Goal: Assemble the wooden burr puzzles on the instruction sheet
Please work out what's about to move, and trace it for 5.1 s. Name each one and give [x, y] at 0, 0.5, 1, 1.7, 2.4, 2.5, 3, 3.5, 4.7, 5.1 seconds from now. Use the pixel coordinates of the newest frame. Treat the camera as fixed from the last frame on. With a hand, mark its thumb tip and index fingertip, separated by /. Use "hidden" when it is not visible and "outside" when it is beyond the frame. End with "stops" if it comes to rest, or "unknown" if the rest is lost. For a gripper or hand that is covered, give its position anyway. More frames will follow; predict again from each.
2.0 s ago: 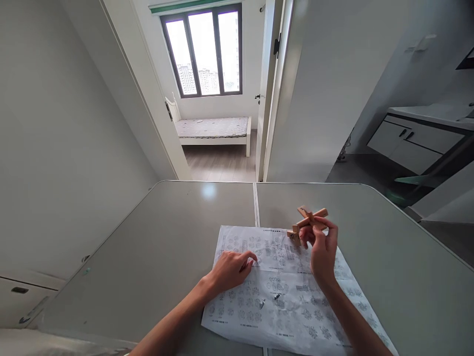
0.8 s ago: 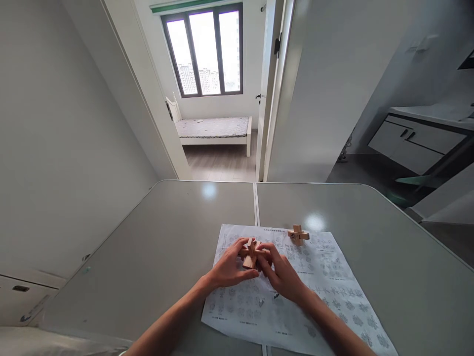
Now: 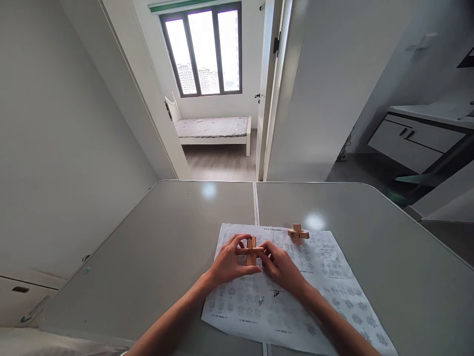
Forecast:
slotted reddish wooden puzzle slat: [251, 251] [250, 250] [248, 247] [249, 250] [248, 253] [245, 255] [249, 264] [249, 262] [251, 257] [247, 257]
slotted reddish wooden puzzle slat: [253, 248] [253, 248] [248, 246] [250, 248] [250, 250] [256, 251] [261, 257] [264, 257] [274, 255] [271, 260]
right hand: [259, 252]/[259, 258] [260, 250]/[258, 258] [259, 248]/[259, 258] [260, 251]/[259, 258] [259, 254]/[255, 254] [258, 254]/[255, 247] [256, 263]/[252, 243] [257, 261]/[255, 246] [283, 230]/[270, 237] [256, 254]/[255, 256]

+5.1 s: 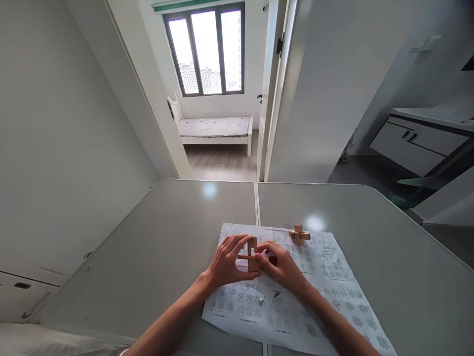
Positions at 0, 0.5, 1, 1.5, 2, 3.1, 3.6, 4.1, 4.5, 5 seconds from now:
notched reddish wooden puzzle slat: [253, 254] [252, 251] [251, 250] [249, 245] [254, 251] [253, 242] [255, 244] [249, 237] [261, 251] [262, 255]
slotted reddish wooden puzzle slat: [248, 257] [250, 255] [250, 253] [249, 257] [256, 258] [276, 264] [269, 265] hidden hidden hidden
slotted reddish wooden puzzle slat: [272, 260] hidden hidden hidden hidden [262, 263] [257, 264] [256, 268] [258, 265] [262, 257]
left hand: [259, 272]/[254, 239] [258, 269]/[252, 238] [258, 268]/[252, 239] [256, 263]/[251, 236] [255, 262]/[259, 242] [248, 246]/[249, 245] [249, 249]/[247, 251] [244, 242]/[245, 244] [253, 253]/[255, 253] [257, 258]/[255, 261]
right hand: [257, 255]/[256, 256] [258, 256]/[255, 260] [262, 255]/[260, 261] [260, 261]/[259, 268] [268, 248]/[266, 257] [273, 238]/[272, 254] [265, 246]/[265, 239] [258, 262]/[256, 238] [261, 255]/[259, 248] [268, 243]/[267, 241]

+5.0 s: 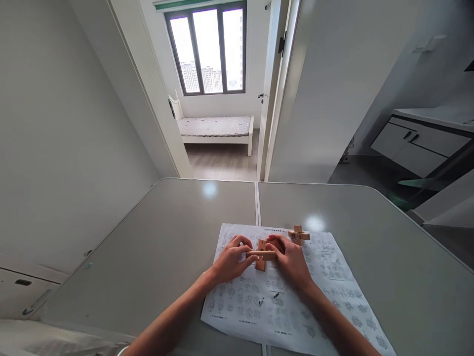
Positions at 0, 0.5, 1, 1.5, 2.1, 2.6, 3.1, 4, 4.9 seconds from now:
notched reddish wooden puzzle slat: [261, 254] [261, 264] [263, 262] [255, 261] hidden hidden [215, 246] stops
slotted reddish wooden puzzle slat: hidden hidden [262, 244] [256, 240] hidden hidden [217, 228] stops
slotted reddish wooden puzzle slat: [261, 256] [259, 251] [262, 252] [262, 258] hidden hidden hidden [226, 236] [226, 236]
chunky tan wooden burr puzzle: [299, 234] [299, 234] [299, 234] [299, 234] [299, 234] [296, 233] [294, 233] [264, 245] [255, 256]
left hand: [257, 257]/[255, 260] [257, 272]/[254, 263] [257, 268]/[270, 261] [250, 257]/[259, 252] [246, 251]/[252, 239] [234, 238]/[236, 227] [243, 244]/[247, 238] [252, 253]/[254, 248] [261, 277]/[258, 243]
right hand: [268, 243]/[267, 241] [272, 244]/[266, 240] [270, 246]/[267, 246] [262, 248]/[260, 248] [278, 242]/[272, 236] [284, 239]/[282, 229] [288, 239]/[282, 229] [264, 250]/[260, 241] [258, 259]/[257, 250]

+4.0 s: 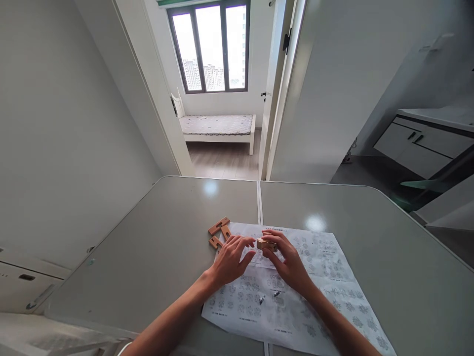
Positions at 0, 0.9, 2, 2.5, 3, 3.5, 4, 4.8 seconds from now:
chunky tan wooden burr puzzle: [267, 244] [257, 255] [256, 255] [258, 263] [258, 264] [256, 261] [256, 252] [256, 252]
left hand: [254, 251]/[255, 247] [263, 276]/[260, 242] [262, 271]/[261, 243] [265, 286]/[266, 250] [265, 289]/[267, 254] [263, 282]/[265, 249] [261, 270]/[259, 239] [261, 265]/[257, 241]
right hand: [266, 249]/[262, 240] [260, 258]/[259, 248] [264, 254]/[256, 252] [264, 271]/[261, 276] [263, 269]/[268, 275] [261, 265]/[262, 268] [261, 260]/[263, 256] [260, 262]/[267, 262]

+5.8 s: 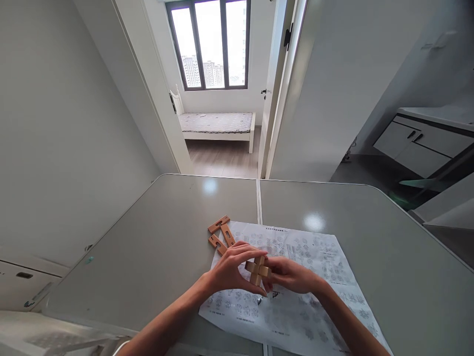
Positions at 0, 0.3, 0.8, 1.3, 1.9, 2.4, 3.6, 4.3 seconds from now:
chunky tan wooden burr puzzle: [258, 270] [257, 269] [256, 260] [256, 256] [255, 256] [255, 257] [256, 254] [256, 252]
left hand: [266, 297]/[269, 255] [266, 297]/[267, 255] [269, 285]/[262, 247] [268, 278]/[263, 240] [268, 275]/[260, 244] [269, 277]/[261, 246] [255, 254]/[266, 243] [240, 232]/[248, 235]
right hand: [263, 275]/[261, 284] [259, 274]/[262, 282] [258, 263]/[259, 266] [262, 261]/[261, 260] [258, 263]/[260, 263] [259, 264]/[258, 264] [249, 272]/[252, 250] [248, 270]/[253, 246]

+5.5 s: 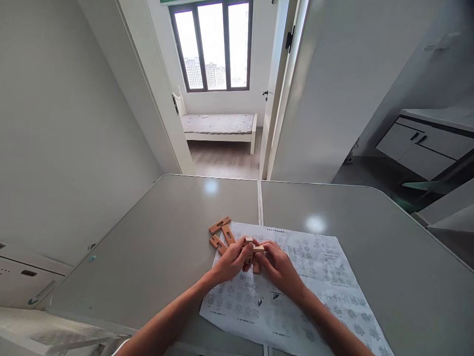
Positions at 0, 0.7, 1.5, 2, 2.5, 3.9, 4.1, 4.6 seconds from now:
chunky tan wooden burr puzzle: [254, 252] [255, 255] [256, 259] [257, 260] stops
left hand: [251, 243]/[258, 248] [255, 248]/[260, 254] [256, 250]/[252, 264] [258, 251]/[254, 264] [254, 248]/[252, 263] [262, 258]/[247, 263] [263, 257]/[247, 262] [260, 254]/[259, 262]
right hand: [259, 254]/[255, 257] [259, 258]/[260, 262] [258, 263]/[268, 273] [256, 265]/[271, 277] [260, 261]/[273, 275] [255, 272]/[269, 284] [255, 271]/[269, 283] [260, 267]/[276, 280]

